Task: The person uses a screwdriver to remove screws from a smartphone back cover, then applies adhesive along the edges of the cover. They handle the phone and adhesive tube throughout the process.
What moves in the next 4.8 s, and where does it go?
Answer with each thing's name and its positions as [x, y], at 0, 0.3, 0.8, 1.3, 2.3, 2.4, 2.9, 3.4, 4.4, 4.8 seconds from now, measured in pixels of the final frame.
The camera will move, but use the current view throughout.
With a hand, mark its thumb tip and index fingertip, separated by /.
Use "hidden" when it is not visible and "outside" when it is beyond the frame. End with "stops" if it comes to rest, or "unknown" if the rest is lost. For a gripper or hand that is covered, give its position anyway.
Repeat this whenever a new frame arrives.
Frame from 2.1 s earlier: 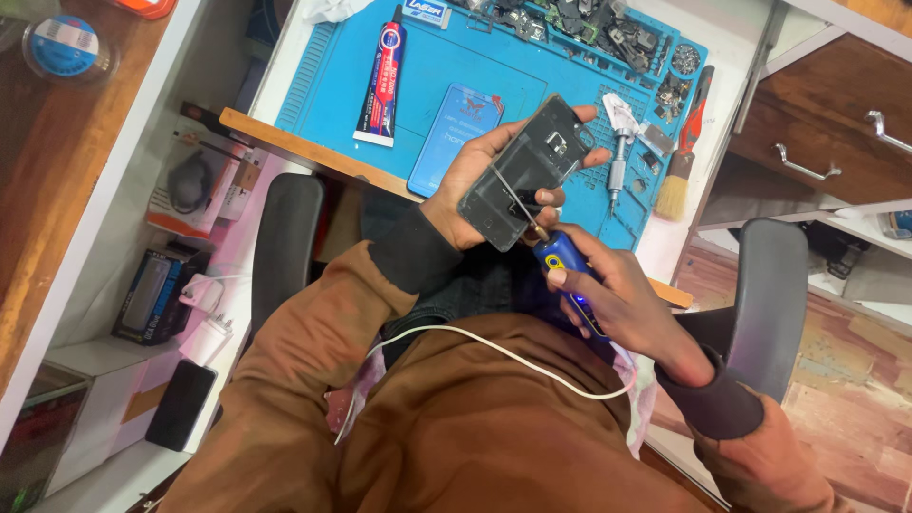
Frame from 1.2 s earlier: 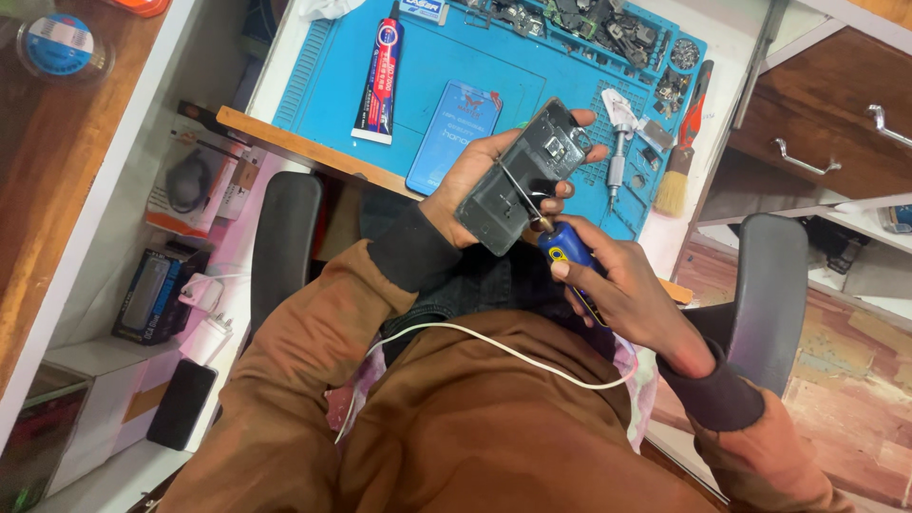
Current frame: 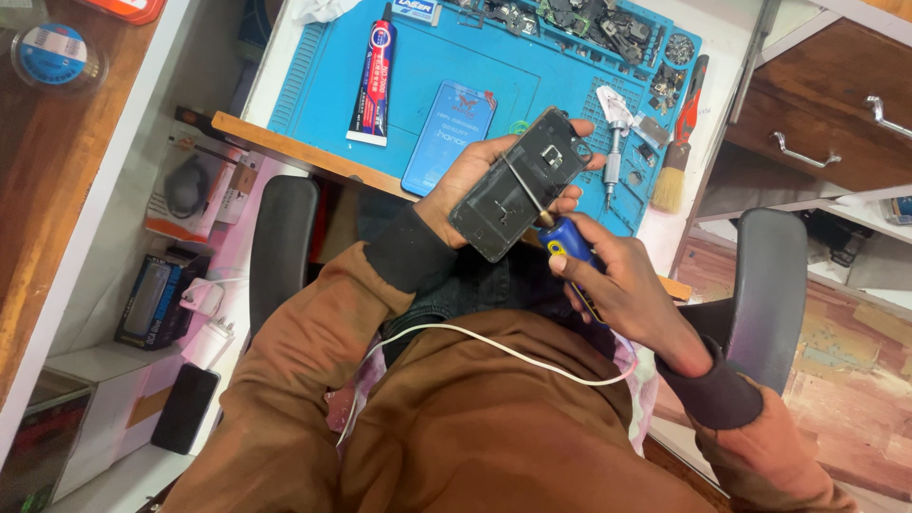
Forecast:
black phone back cover: [520, 185] [521, 189] [521, 190] [520, 191] [523, 202] [519, 198] [510, 206] [515, 205] [525, 202] [531, 200]
blue corded electric screwdriver: [573, 255] [579, 249] [582, 245] [582, 247] [596, 237] stops
left hand: [535, 132]/[589, 125] [537, 132]/[591, 134] [539, 129]/[591, 139] [542, 136]/[594, 141] [559, 161]/[599, 148] [553, 157]/[591, 144] [550, 185]/[591, 163] [551, 178]/[589, 159] [560, 154]/[590, 150] [563, 152]/[590, 149]
right hand: [553, 259]/[544, 223] [561, 252]/[555, 213] [563, 245]/[556, 218] [558, 248]/[555, 221] [578, 240]/[572, 213] [573, 244]/[565, 212] [575, 254]/[573, 212] [575, 246]/[572, 210] [572, 237]/[575, 203] [573, 237]/[575, 204]

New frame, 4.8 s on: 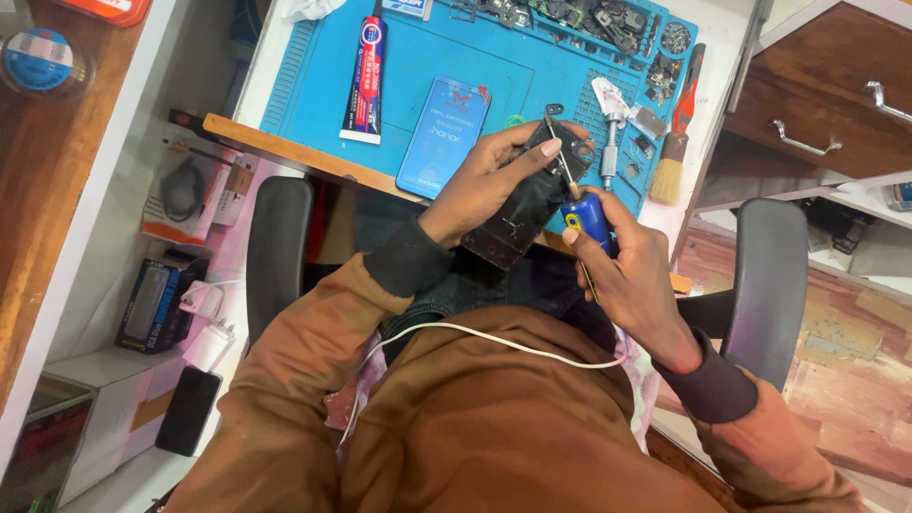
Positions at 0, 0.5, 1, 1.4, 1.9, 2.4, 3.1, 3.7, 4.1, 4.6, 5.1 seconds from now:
black phone back cover: [524, 195] [532, 195] [527, 192] [516, 192] [502, 177] [507, 131] [577, 104] [567, 120] [563, 118] [557, 127] [581, 142]
blue corded electric screwdriver: [589, 232] [586, 233] [587, 232] [617, 222] [575, 265] [605, 235] [627, 258] [614, 267] [614, 262] [645, 257] [629, 245]
left hand: [555, 145]/[583, 142] [557, 145]/[582, 129] [551, 141]/[579, 125] [515, 100]/[576, 103] [487, 81]/[568, 99] [451, 38]/[538, 25] [613, 68]/outside [604, 87]/[580, 8] [599, 88]/[571, 14] [569, 79]/[570, 30] [627, 141]/[612, 87]
right hand: [568, 231]/[570, 198] [566, 230]/[570, 199] [565, 231]/[570, 198] [597, 213]/[600, 170] [559, 288]/[545, 238] [583, 245]/[580, 210] [609, 249]/[601, 219] [600, 254]/[593, 223] [601, 252]/[593, 218] [639, 237]/[632, 196] [607, 244]/[612, 210]

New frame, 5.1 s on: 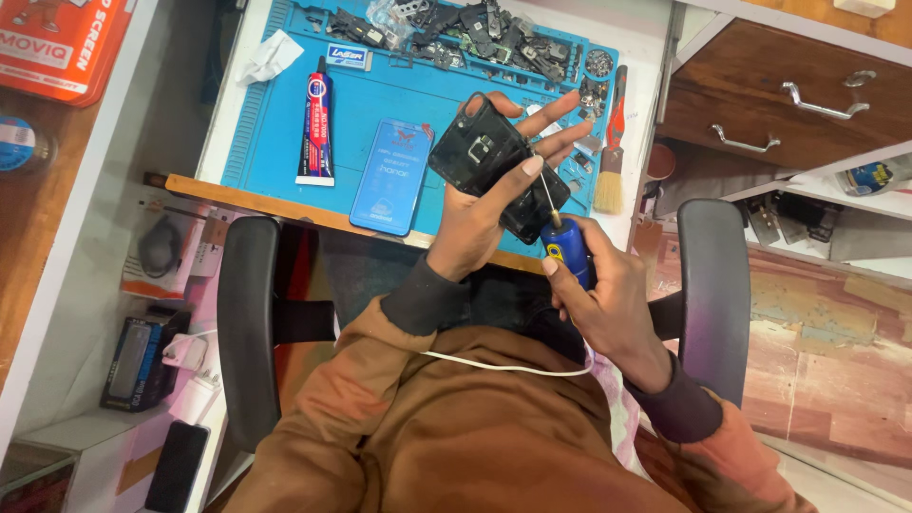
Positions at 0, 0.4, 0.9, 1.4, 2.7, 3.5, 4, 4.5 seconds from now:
black phone back cover: [497, 168] [487, 168] [484, 180] [467, 234] [454, 239] [460, 214] stops
blue corded electric screwdriver: [569, 256] [568, 254] [578, 266] [537, 276] [524, 276] [499, 312] [498, 305] [503, 300]
left hand: [538, 163]/[515, 116] [528, 156]/[503, 112] [477, 106]/[518, 115] [473, 142]/[533, 188] [460, 148]/[510, 192] [464, 142]/[525, 146] stops
right hand: [546, 258]/[550, 225] [546, 258]/[552, 221] [558, 255]/[545, 230] [519, 296]/[512, 256] [506, 289]/[501, 244] [483, 334]/[472, 295] [481, 326]/[481, 296] [483, 317]/[481, 286]

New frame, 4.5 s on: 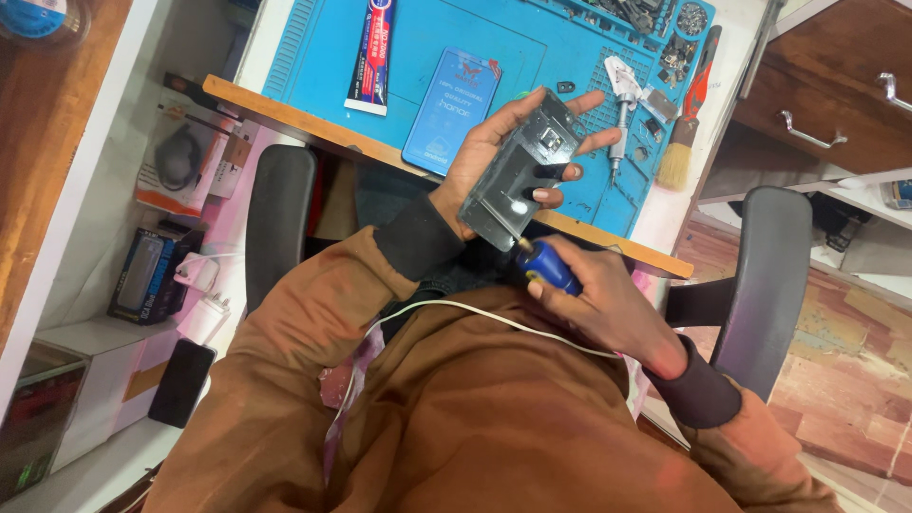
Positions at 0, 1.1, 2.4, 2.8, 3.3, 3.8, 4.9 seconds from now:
black phone back cover: [520, 170] [518, 154] [487, 154] [393, 250] [453, 276] [424, 357] [484, 410]
blue corded electric screwdriver: [550, 269] [599, 239] [716, 217] [588, 173] [488, 175] [499, 296] [571, 344]
left hand: [534, 91]/[602, 99] [524, 64]/[594, 58] [496, 72]/[538, 76] [396, 174]/[431, 198] [453, 219]/[471, 185] [469, 335]/[500, 333] [538, 412]/[531, 402]
right hand: [528, 284]/[527, 252] [574, 240]/[569, 215] [785, 174]/[717, 129] [593, 154]/[607, 83] [526, 150]/[505, 131] [641, 284]/[615, 243] [733, 301]/[720, 282]

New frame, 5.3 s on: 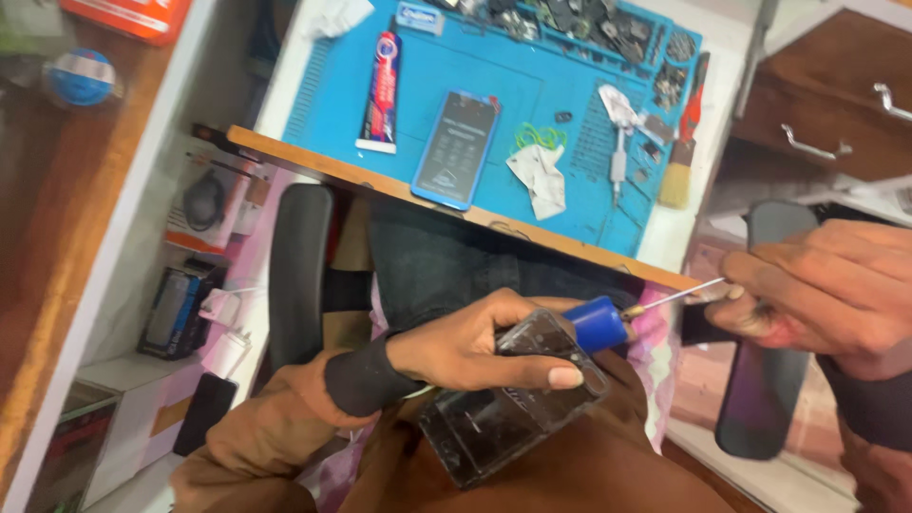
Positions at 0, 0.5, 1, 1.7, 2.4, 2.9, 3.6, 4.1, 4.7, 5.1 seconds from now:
black phone back cover: [510, 398] [406, 342] [342, 286] [411, 247] [369, 326] [422, 315] [481, 232] [638, 157] [592, 176] [597, 202]
blue corded electric screwdriver: [593, 326] [462, 253] [363, 193] [401, 127] [325, 84] [332, 98] [359, 99] stops
blue Honor smartphone: [456, 150] [456, 150] [456, 150] [456, 150] [456, 150] [456, 150] [456, 150] [456, 150] [523, 134] [550, 162]
left hand: [562, 382]/[550, 384] [423, 272]/[436, 265] [337, 224]/[366, 219] [406, 172]/[434, 181] [400, 275]/[391, 299] [453, 256]/[473, 270] [476, 165]/[481, 140] [495, 176]/[461, 87] [529, 178]/[476, 77] [536, 212]/[494, 131]
right hand: [735, 271]/[734, 257] [846, 161]/[841, 155] [778, 162]/[776, 150] [495, 188]/[471, 162] [303, 84]/[356, 112] [306, 87]/[374, 114] [507, 233]/[488, 226] [648, 157]/[635, 153] [598, 177]/[609, 145] [579, 236]/[564, 178]

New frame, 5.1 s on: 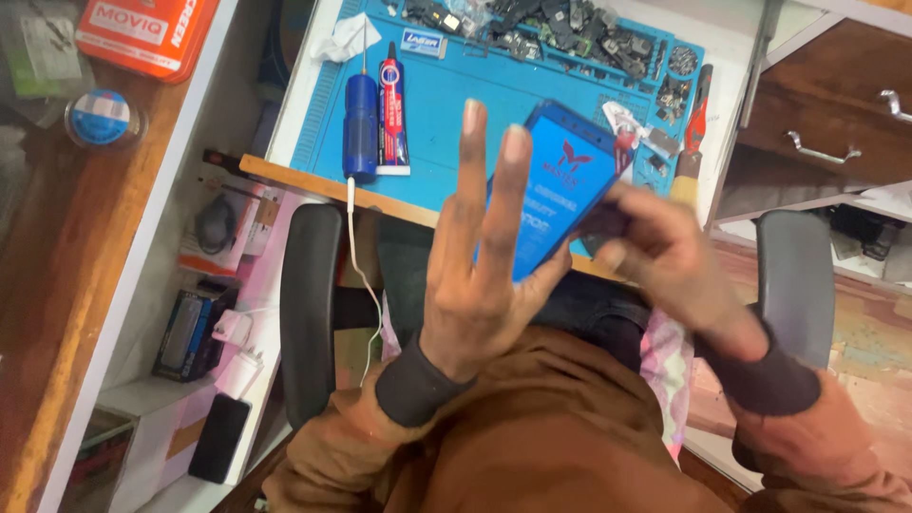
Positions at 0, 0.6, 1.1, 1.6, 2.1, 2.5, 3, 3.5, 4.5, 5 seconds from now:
black phone back cover: [606, 221] [586, 156] [586, 156] [586, 156] [586, 156] [586, 156] [586, 156] [586, 156] [608, 170] [557, 241]
blue Honor smartphone: [556, 188] [561, 257] [572, 257] [570, 251] [553, 243] [542, 228] [564, 217] [549, 225] [487, 239] [499, 253]
left hand: [544, 228]/[499, 157] [587, 307]/[507, 173] [589, 303]/[522, 177] [610, 320]/[516, 182] [580, 289]/[451, 169] [568, 271]/[442, 150] [501, 212]/[457, 135] [588, 259]/[511, 141] [512, 255]/[427, 154] [522, 279]/[489, 165]
right hand: [589, 251]/[571, 192] [608, 255]/[594, 223] [606, 240]/[659, 141] [567, 344]/[543, 262] [567, 337]/[524, 236] [630, 197]/[610, 153] [604, 200]/[581, 202] [579, 212]/[558, 226] [612, 163]/[650, 112] [552, 233]/[561, 205]

